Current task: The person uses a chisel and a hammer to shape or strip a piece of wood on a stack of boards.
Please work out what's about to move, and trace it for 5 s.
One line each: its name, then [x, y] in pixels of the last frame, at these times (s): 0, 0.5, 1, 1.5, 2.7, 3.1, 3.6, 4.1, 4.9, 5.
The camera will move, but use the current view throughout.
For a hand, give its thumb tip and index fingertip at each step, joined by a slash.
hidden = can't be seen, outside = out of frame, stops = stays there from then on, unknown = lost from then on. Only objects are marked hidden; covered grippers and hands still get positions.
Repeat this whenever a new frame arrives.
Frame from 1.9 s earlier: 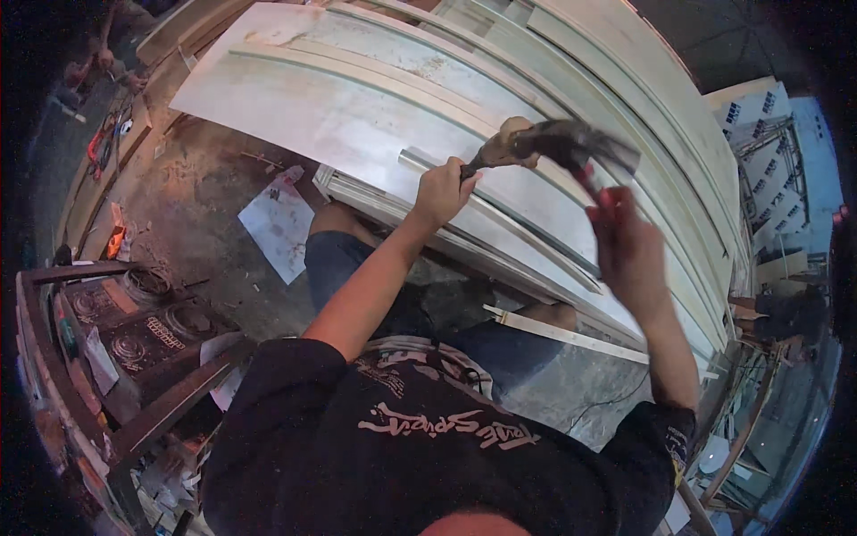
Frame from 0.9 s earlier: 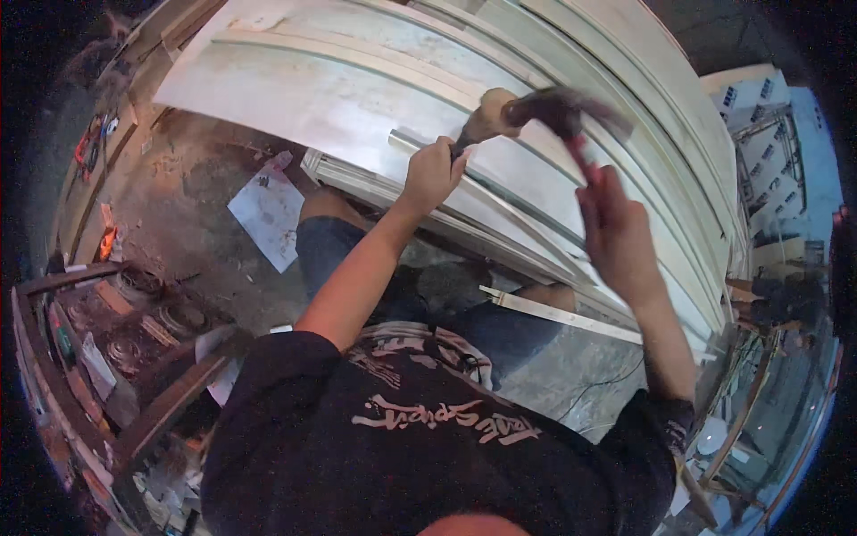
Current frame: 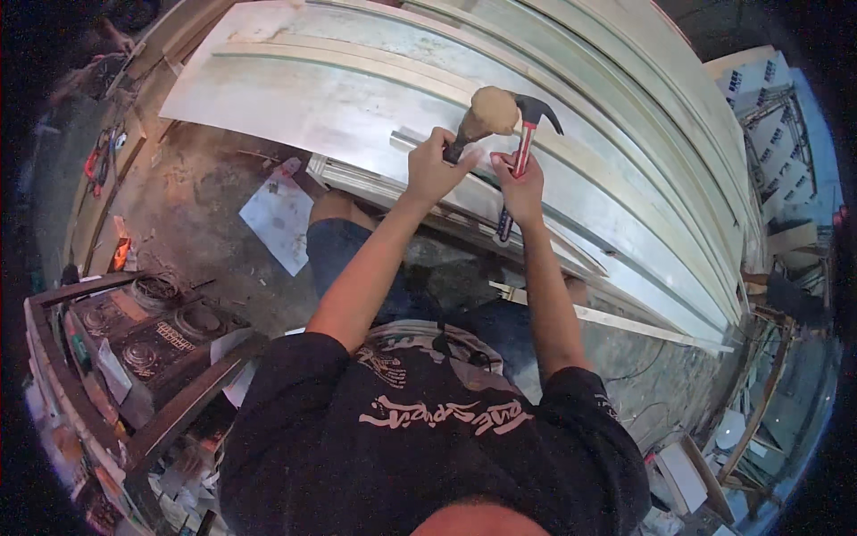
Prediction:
claw hammer with red and black handle: [521, 158] [515, 157] [519, 143] [516, 158] [510, 160] [512, 163] [512, 163] [517, 169] [595, 106] [613, 181]
chisel with wooden handle: [458, 145] [372, 117] [521, 182] [377, 85] [412, 82] [414, 84] [405, 82] [412, 86] [406, 90] [402, 89]
left hand: [481, 148]/[455, 133] [357, 69]/[358, 84] [546, 191]/[563, 171] [412, 50]/[389, 41] [447, 57]/[436, 49] [445, 56]/[433, 49] [435, 48]/[422, 41] [435, 54]/[420, 50] [438, 69]/[422, 64] [437, 68]/[421, 62]
right hand: [498, 154]/[506, 159] [493, 156]/[505, 162] [493, 158]/[503, 160] [497, 156]/[505, 161] [492, 156]/[499, 160] [493, 156]/[501, 160] [494, 156]/[501, 160] [497, 157]/[504, 165] [576, 90]/[568, 94] [618, 46]/[609, 55]

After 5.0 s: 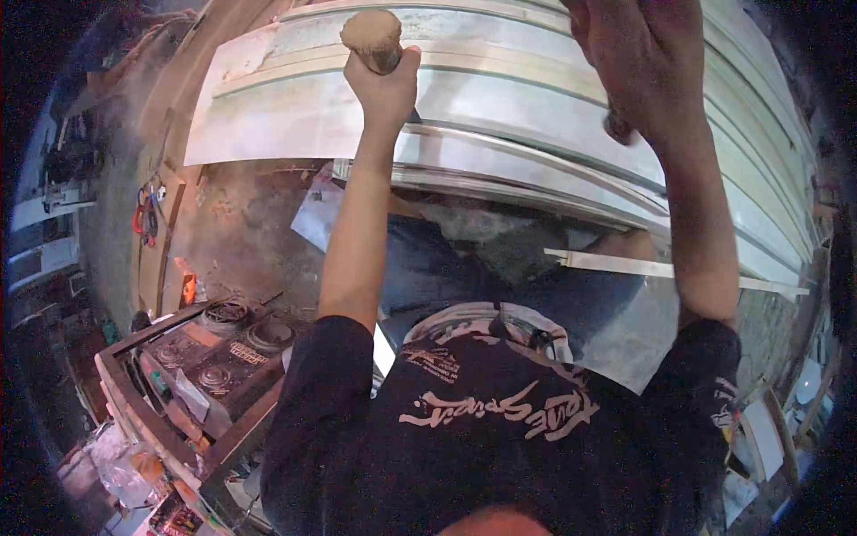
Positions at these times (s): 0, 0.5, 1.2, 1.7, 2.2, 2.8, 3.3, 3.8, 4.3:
claw hammer with red and black handle: [616, 114] [620, 137] [571, 112] [572, 119] stops
chisel with wooden handle: [388, 75] [396, 93] [290, 128] [284, 210] [308, 227] [343, 169] [392, 153] [397, 143] [404, 125]
short splitting wooden strip: [533, 150] [533, 150] [533, 150] [534, 153] [517, 161] [505, 156] stops
left hand: [416, 43]/[397, 43] [419, 56]/[401, 56] [287, 86]/[272, 107] [256, 183]/[252, 203] [285, 204]/[277, 224] [294, 166]/[300, 190] [381, 169]/[373, 179] [394, 150]/[385, 167] [398, 118]/[377, 116]
right hand: outside outside [563, 118]/[579, 111] [544, 164]/[538, 137] [535, 172]/[542, 161] [535, 171]/[551, 162] stops

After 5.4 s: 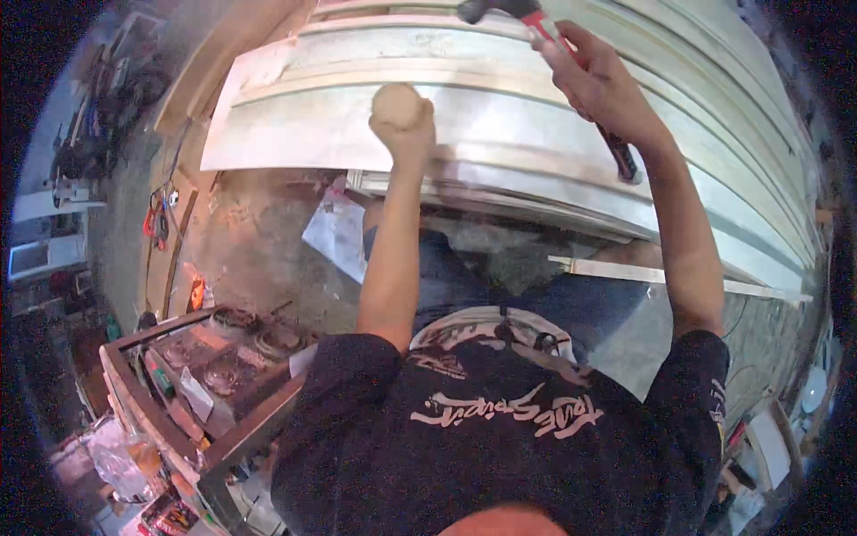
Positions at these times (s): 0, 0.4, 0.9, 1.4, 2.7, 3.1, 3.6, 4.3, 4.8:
claw hammer with red and black handle: [562, 56] [563, 142] [557, 180] [557, 190] [548, 195] [549, 199] [548, 200] [538, 167] [548, 181]
chisel with wooden handle: [402, 118] [387, 106] [334, 153] [335, 169] [355, 181] [450, 189] [479, 193] [519, 162] [541, 170]
short splitting wooden strip: [536, 163] [536, 163] [533, 163] [533, 167] [511, 165] [500, 168] [487, 163] [476, 163] [469, 167]
left hand: [421, 90]/[396, 87] [404, 78]/[382, 79] [336, 115]/[318, 127] [344, 124]/[320, 143] [344, 160]/[328, 172] [481, 173]/[471, 188] [525, 187]/[514, 189] [569, 147]/[558, 150] [581, 182]/[577, 177]
right hand: [539, 48]/[548, 58] [543, 139]/[561, 140] [556, 181]/[553, 169] [557, 182]/[556, 177] [559, 199]/[548, 169] [563, 205]/[551, 173] [553, 196]/[551, 175] [555, 203]/[554, 187] [556, 205]/[555, 189]

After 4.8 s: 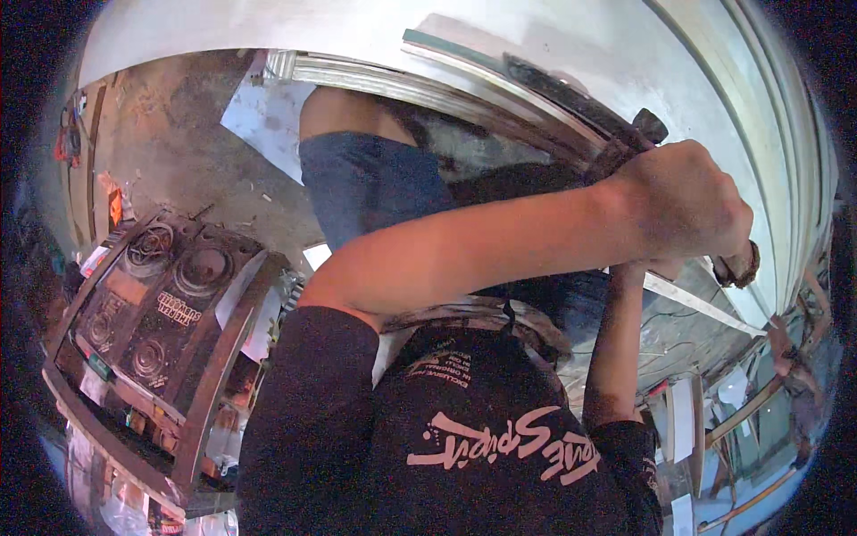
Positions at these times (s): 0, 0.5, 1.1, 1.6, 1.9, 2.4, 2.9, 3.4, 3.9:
claw hammer with red and black handle: [629, 147] [637, 157] [637, 117] [686, 200] [790, 382] [807, 346] [797, 356] [798, 353] [813, 340]
chisel with wooden handle: [649, 154] [657, 150] [654, 182] [668, 149] [660, 132] [647, 126] [655, 124] [647, 111] [632, 68]
short splitting wooden strip: [556, 107] [536, 109] [567, 115] [675, 275] stops
left hand: [700, 225]/[700, 214] [709, 238]/[708, 225] [738, 250]/[727, 239] [724, 197]/[763, 161] [714, 179]/[756, 141] [706, 169]/[750, 130] [702, 167]/[738, 130] [692, 153]/[724, 108] [705, 121]/[732, 69]
right hand: [624, 185]/[637, 170] [624, 185]/[638, 170] [628, 187]/[643, 175] [673, 186]/[680, 180] [817, 361]/[794, 341] [820, 370]/[796, 335] [792, 391]/[779, 359] [805, 389]/[785, 350] [821, 376]/[792, 368]

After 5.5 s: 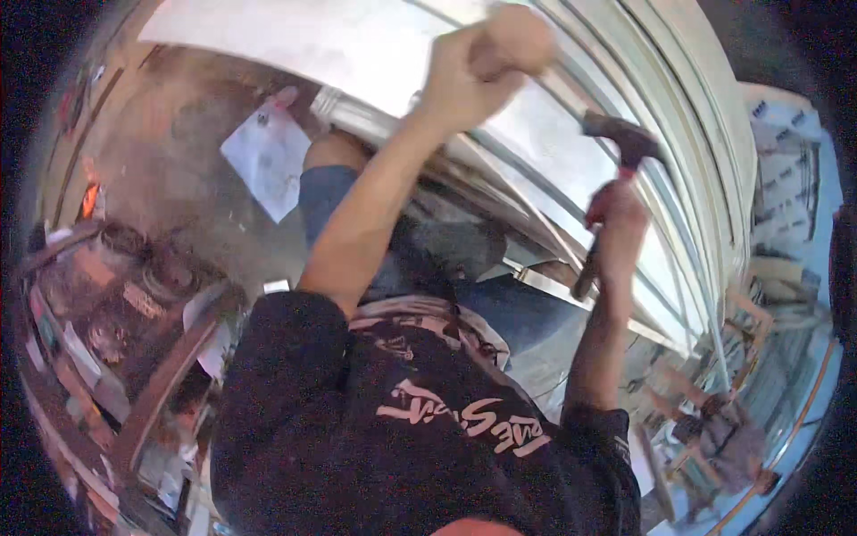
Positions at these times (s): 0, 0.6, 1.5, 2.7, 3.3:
claw hammer with red and black handle: [619, 188] [595, 200] [540, 174] [552, 172] [552, 170]
chisel with wooden handle: [471, 64] [424, 57] [368, 52] [445, 80] [439, 63]
left hand: [527, 74]/[526, 51] [453, 52]/[425, 30] [405, 43]/[398, 42] [489, 90]/[473, 63] [480, 54]/[465, 46]
right hand: [621, 177]/[597, 197] [601, 193]/[591, 189] [535, 185]/[543, 185] [532, 173]/[545, 183] [533, 170]/[544, 183]

